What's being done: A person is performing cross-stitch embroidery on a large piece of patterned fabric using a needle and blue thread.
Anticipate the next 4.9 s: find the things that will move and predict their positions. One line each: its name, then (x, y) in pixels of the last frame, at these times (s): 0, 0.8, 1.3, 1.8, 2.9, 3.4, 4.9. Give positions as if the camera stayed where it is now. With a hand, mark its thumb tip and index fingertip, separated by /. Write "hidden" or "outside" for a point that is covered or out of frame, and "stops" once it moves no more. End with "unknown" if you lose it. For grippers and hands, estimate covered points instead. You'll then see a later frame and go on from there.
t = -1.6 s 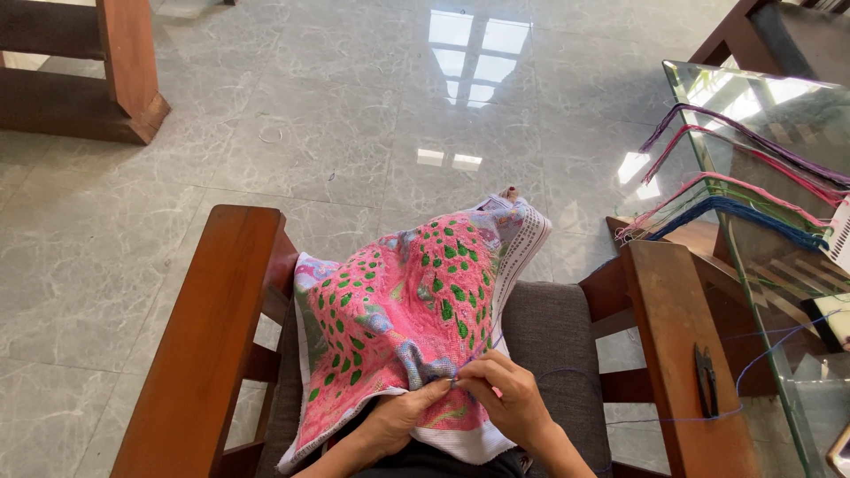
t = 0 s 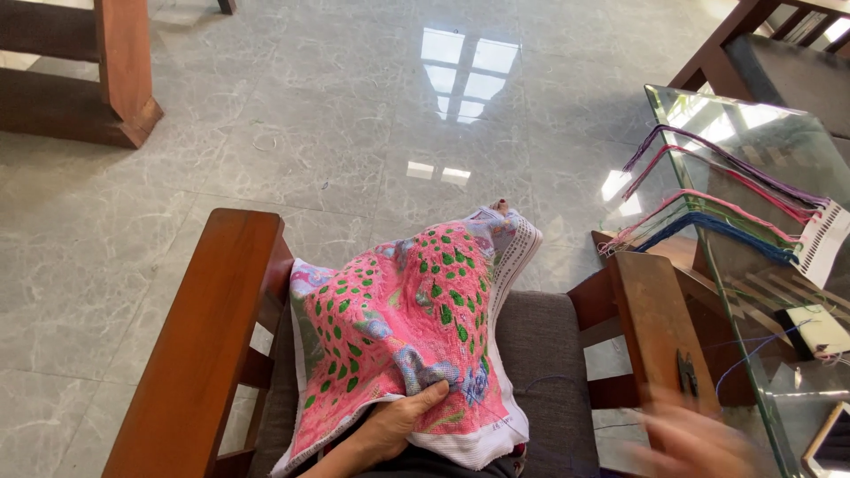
needle with blue thread: hidden (489, 381) (457, 387) (456, 385) (455, 377) (455, 377) (451, 389)
left hand: (446, 385)/(456, 373) (447, 398)/(456, 383) (446, 397)/(459, 387) (447, 397)/(455, 384) (445, 387)/(449, 365) (444, 386)/(448, 366) (444, 405)/(458, 391)
right hand: (560, 427)/(567, 393) (493, 398)/(492, 386) (470, 396)/(459, 382) (471, 391)/(461, 384) (460, 376)/(459, 384) (459, 373)/(463, 385) (463, 392)/(456, 380)

